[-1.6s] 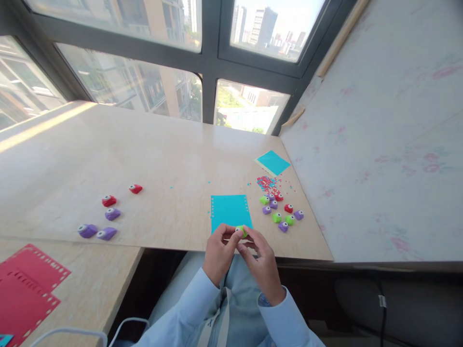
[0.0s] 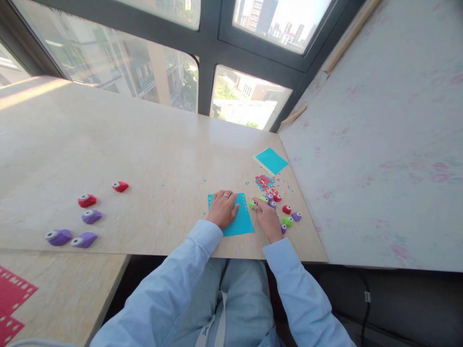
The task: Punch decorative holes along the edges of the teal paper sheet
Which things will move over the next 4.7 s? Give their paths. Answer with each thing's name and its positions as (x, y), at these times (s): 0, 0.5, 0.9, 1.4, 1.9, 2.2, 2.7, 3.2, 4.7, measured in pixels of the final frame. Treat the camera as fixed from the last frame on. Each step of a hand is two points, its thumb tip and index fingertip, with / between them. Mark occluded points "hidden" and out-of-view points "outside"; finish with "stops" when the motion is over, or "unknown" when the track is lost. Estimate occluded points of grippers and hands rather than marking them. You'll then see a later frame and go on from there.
green craft punch: (253, 204) (252, 206) (251, 207) (252, 210) (249, 207) (250, 215) stops
right hand: (255, 206)/(251, 198) (254, 207)/(249, 198) (254, 208)/(248, 201) (254, 212)/(247, 203) (250, 208)/(245, 202) (252, 216)/(247, 210) (251, 213)/(247, 206) (251, 215)/(248, 209) (250, 214)/(255, 214)

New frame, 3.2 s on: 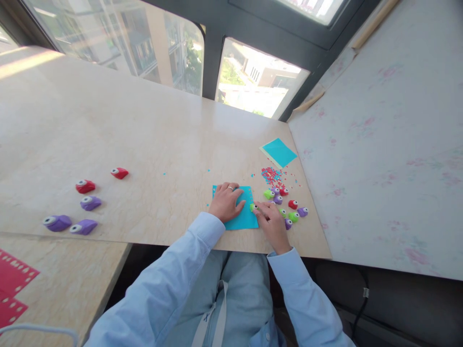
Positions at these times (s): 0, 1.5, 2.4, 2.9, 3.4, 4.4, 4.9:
green craft punch: (254, 207) (253, 207) (255, 207) (262, 197) (275, 175) (269, 185) (269, 185)
right hand: (256, 208)/(252, 202) (255, 207)/(260, 207) (256, 209)/(254, 202) (261, 197)/(263, 196) (273, 178)/(275, 175) (274, 182)/(271, 180) (257, 216)/(252, 214)

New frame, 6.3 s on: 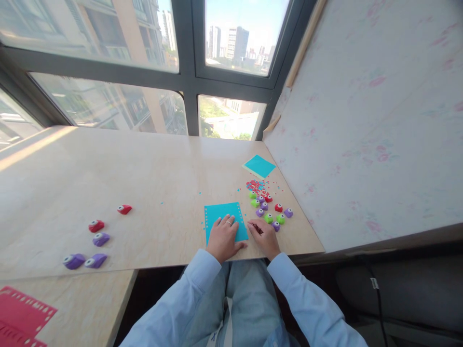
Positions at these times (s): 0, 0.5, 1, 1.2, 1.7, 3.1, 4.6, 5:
teal paper sheet with punched edges: (225, 223) (225, 226) (223, 211) (205, 201) (182, 201) (174, 220) (179, 226) (194, 231)
left hand: (246, 243)/(240, 227) (241, 237)/(242, 230) (227, 215)/(226, 207) (210, 206)/(208, 195) (192, 209)/(190, 198) (182, 226)/(180, 216) (194, 233)/(192, 223) (211, 237)/(211, 228)
right hand: (250, 224)/(247, 224) (251, 224)/(248, 224) (250, 226)/(247, 223) (239, 229)/(237, 223) (200, 216)/(197, 212) (198, 193)/(195, 189) (229, 237)/(224, 229) (230, 226)/(226, 220)

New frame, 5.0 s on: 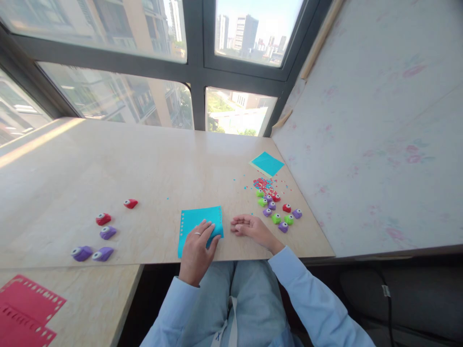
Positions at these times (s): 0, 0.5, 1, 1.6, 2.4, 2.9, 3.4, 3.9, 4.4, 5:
teal paper sheet with punched edges: (200, 228) (214, 225) (218, 220) (217, 220) (218, 221) (220, 221) (219, 218) (221, 215) (222, 212) (222, 211)
red craft punch: (131, 203) (131, 203) (131, 203) (131, 203) (131, 203) (131, 203) (144, 212) (195, 223) (196, 220) (192, 215)
left hand: (218, 236)/(217, 226) (232, 239)/(231, 228) (234, 235)/(234, 224) (232, 234)/(234, 224) (229, 233)/(232, 224) (128, 212)/(125, 201) (146, 215)/(149, 209) (195, 227)/(198, 219) (199, 222)/(201, 216) (192, 218)/(192, 212)
right hand: (236, 225)/(233, 219) (245, 215)/(242, 202) (236, 194)/(234, 186) (237, 180)/(238, 169) (235, 187)/(231, 182) (219, 202)/(217, 195) (218, 212)/(216, 200) (220, 206)/(217, 200) (218, 209)/(218, 194) (219, 205)/(218, 194)

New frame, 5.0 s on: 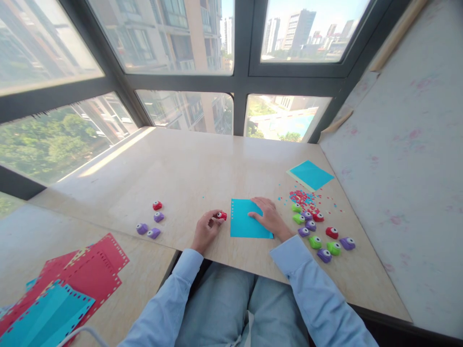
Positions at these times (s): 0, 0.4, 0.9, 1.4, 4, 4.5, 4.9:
right hand: (249, 211)/(249, 200) (249, 210)/(248, 199) (229, 228)/(229, 227) (228, 222)/(227, 219) unknown

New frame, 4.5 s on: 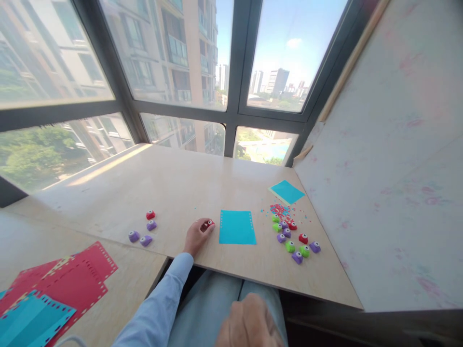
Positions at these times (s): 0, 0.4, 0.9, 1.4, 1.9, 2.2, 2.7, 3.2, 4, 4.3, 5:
right hand: outside outside (279, 288)/(277, 303) (252, 334)/(236, 312) (257, 245)/(259, 236) (255, 237)/(258, 233) (245, 225)/(246, 231) (250, 226)/(251, 232) (247, 220)/(245, 227) stops

